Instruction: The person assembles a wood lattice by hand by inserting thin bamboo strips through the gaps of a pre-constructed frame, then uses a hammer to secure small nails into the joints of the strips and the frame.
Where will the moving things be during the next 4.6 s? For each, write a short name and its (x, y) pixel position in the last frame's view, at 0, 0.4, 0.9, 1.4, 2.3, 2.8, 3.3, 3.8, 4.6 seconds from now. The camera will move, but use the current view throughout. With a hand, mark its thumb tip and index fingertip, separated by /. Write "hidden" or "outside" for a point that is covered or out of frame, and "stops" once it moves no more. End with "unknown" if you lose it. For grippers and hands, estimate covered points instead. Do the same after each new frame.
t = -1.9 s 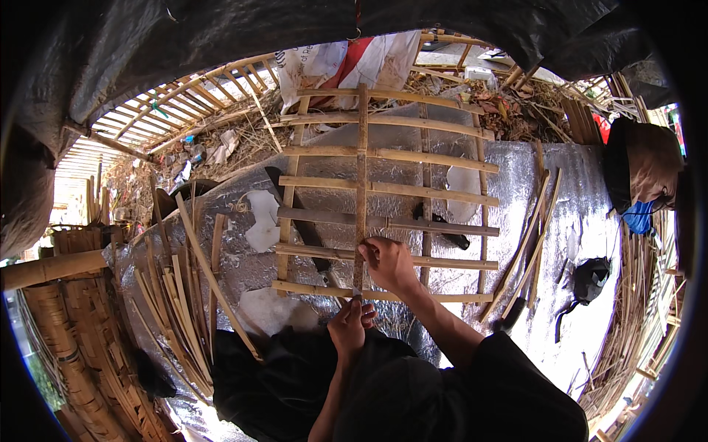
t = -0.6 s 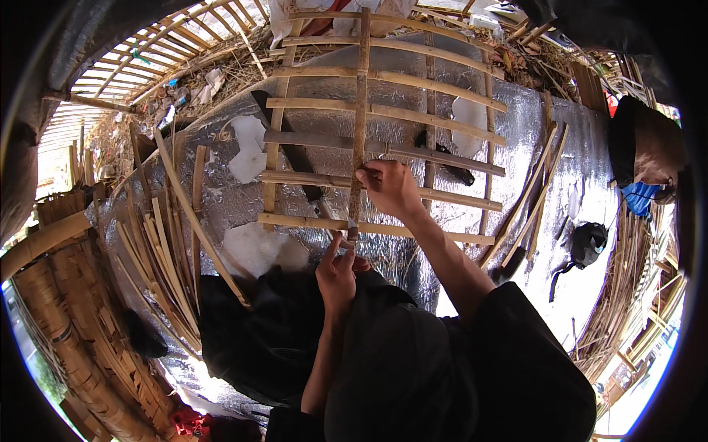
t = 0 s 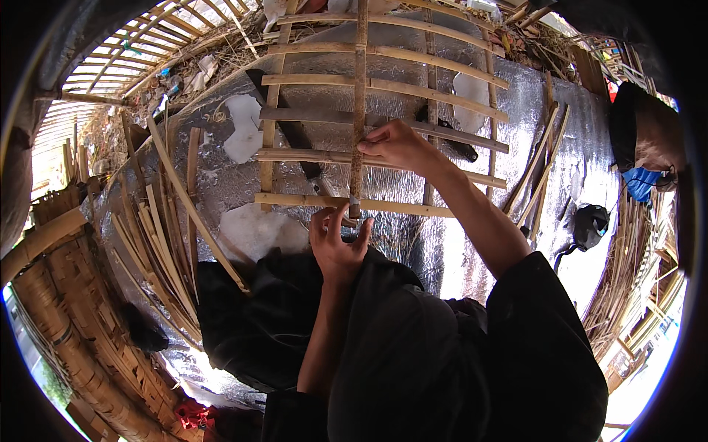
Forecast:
bamboo lattice frame: (379, 91) (380, 90) (380, 91) (381, 91) (378, 90) (379, 89) (378, 81) (346, 91) (338, 92)
left hand: (367, 220)/(347, 206) (363, 217)/(348, 204) (361, 217)/(346, 206) (362, 217)/(345, 205) (361, 222)/(328, 207) (290, 204)/(291, 198) (284, 211)/(284, 202) (271, 219)/(270, 211) (352, 225)/(338, 219)
right hand: (359, 150)/(363, 149) (358, 152)/(363, 148) (357, 151)/(362, 147) (359, 149)/(362, 154) (358, 151)/(363, 157) (359, 149)/(366, 158) (359, 146)/(369, 159) (324, 153)/(333, 160) (328, 153)/(335, 161)

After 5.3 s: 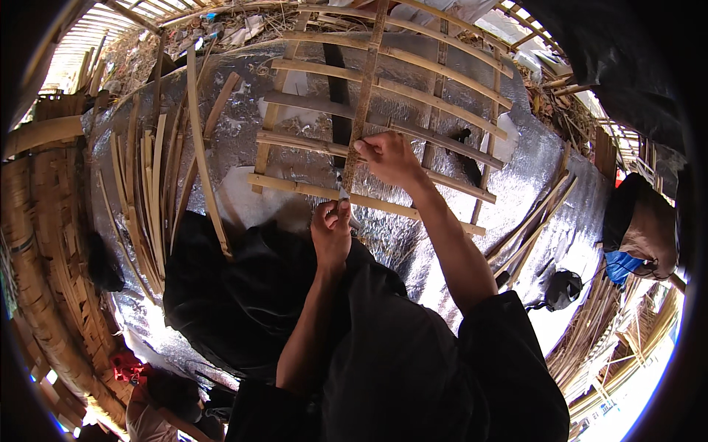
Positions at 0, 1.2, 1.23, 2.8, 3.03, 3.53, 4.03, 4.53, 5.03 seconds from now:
left hand: (346, 201)/(341, 205) (343, 208)/(338, 194) (344, 208)/(338, 194) (345, 209)/(339, 196) (346, 210)/(339, 197) (345, 216)/(339, 205) (344, 218)/(335, 206) (346, 210)/(340, 201) (355, 204)/(345, 192)
right hand: (357, 144)/(360, 150) (487, 210)/(493, 190) (482, 215)/(491, 192) (456, 174)/(463, 164) (350, 130)/(363, 100) (352, 112)/(360, 89) (353, 114)/(353, 94) (353, 108)/(352, 93) (324, 105)/(329, 75)

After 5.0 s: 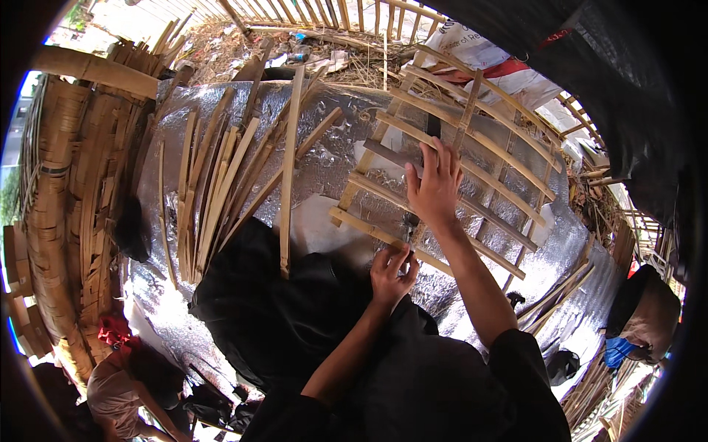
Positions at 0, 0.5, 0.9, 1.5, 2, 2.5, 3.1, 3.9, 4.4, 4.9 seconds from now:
bamboo lattice frame: (454, 166) (446, 162) (448, 163) (447, 177) (445, 179) (444, 180) (463, 173) stops
right hand: (413, 166)/(425, 142) (312, 122)/(313, 120) (416, 177)/(412, 166) (420, 245)/(416, 238) (419, 250)/(418, 245) (417, 249)/(416, 244) stops

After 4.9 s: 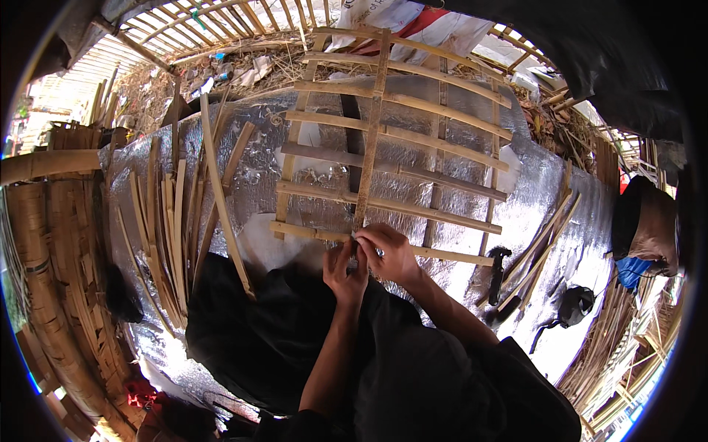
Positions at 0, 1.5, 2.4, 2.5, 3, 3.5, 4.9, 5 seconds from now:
bamboo lattice frame: (393, 140) (372, 161) (373, 161) (373, 162) (374, 165) (375, 164) (392, 135) (391, 135)
dark-bladed machete: (355, 149) (355, 149) (355, 149) (355, 149) (360, 180) (357, 180) (346, 170) (346, 170)
left hand: (359, 247)/(350, 240) (366, 246)/(357, 244) (366, 252)/(345, 243) (367, 252)/(346, 242) (359, 260)/(346, 261) (348, 254)/(332, 242) (305, 203)/(304, 200) (304, 199)/(304, 197)
right hand: (363, 240)/(361, 233) (369, 239)/(365, 233) (370, 236)/(370, 232) (370, 236)/(371, 233) (369, 237)/(370, 232) (368, 235)/(367, 232) (469, 150)/(470, 145) (465, 153)/(467, 149)

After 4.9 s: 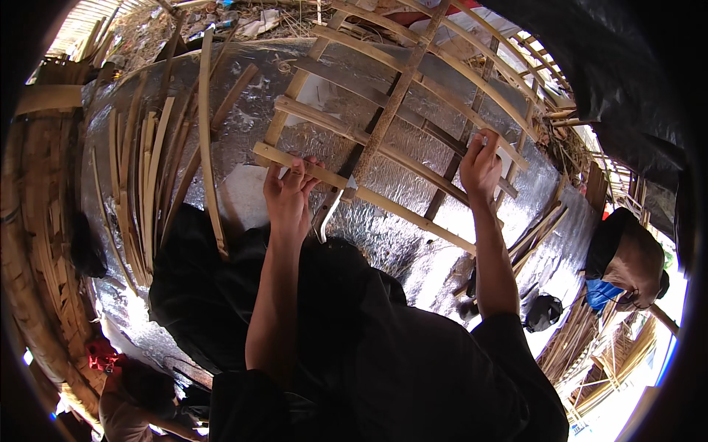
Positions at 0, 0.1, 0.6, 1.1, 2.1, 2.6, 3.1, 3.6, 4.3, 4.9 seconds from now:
bamboo lattice frame: (404, 105) (401, 105) (395, 110) (385, 115) (387, 113) (401, 110) (403, 109) (393, 110) (389, 108) (415, 101)
left hand: (299, 160)/(298, 157) (299, 155)/(298, 153) (319, 175)/(300, 173) (347, 196)/(337, 183) (354, 201)/(336, 186) (345, 197)/(337, 186) stops
right hand: (478, 138)/(480, 133) (472, 140)/(475, 136) (466, 145)/(469, 140) (368, 179)/(370, 177) (353, 178)/(352, 173) (353, 176)/(352, 170) (352, 175)/(352, 169) (378, 176)/(381, 172) (369, 174)/(374, 169) (362, 156)/(367, 142)

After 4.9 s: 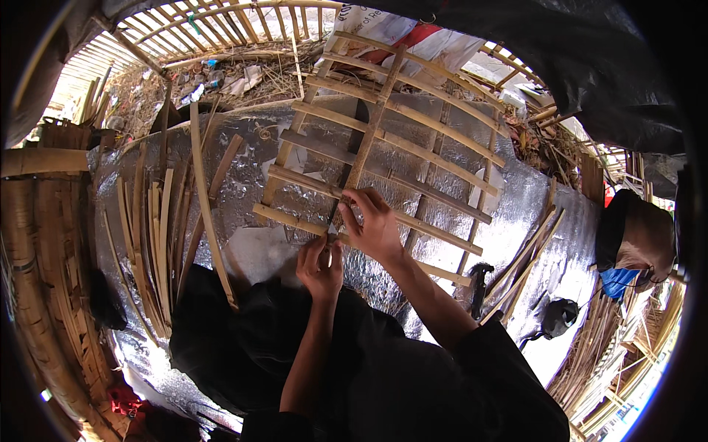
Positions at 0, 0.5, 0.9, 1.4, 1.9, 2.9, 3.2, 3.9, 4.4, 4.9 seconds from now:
bamboo lattice frame: (387, 147) (394, 146) (392, 146) (385, 150) (371, 157) (360, 170) (361, 170) (373, 170) (365, 167) (359, 165)
black claw hammer: (478, 290) (478, 290) (478, 290) (478, 290) (478, 290) (478, 290) (478, 290) (478, 290) (478, 290) (492, 272)
right hand: (345, 208)/(347, 195) (343, 206)/(347, 191) (342, 207)/(346, 189) (342, 206)/(344, 188) (345, 232)/(344, 226) (348, 231)/(344, 230) (346, 232)/(342, 231) (339, 248)/(333, 237) (484, 276)/(497, 269) (480, 280)/(482, 276)

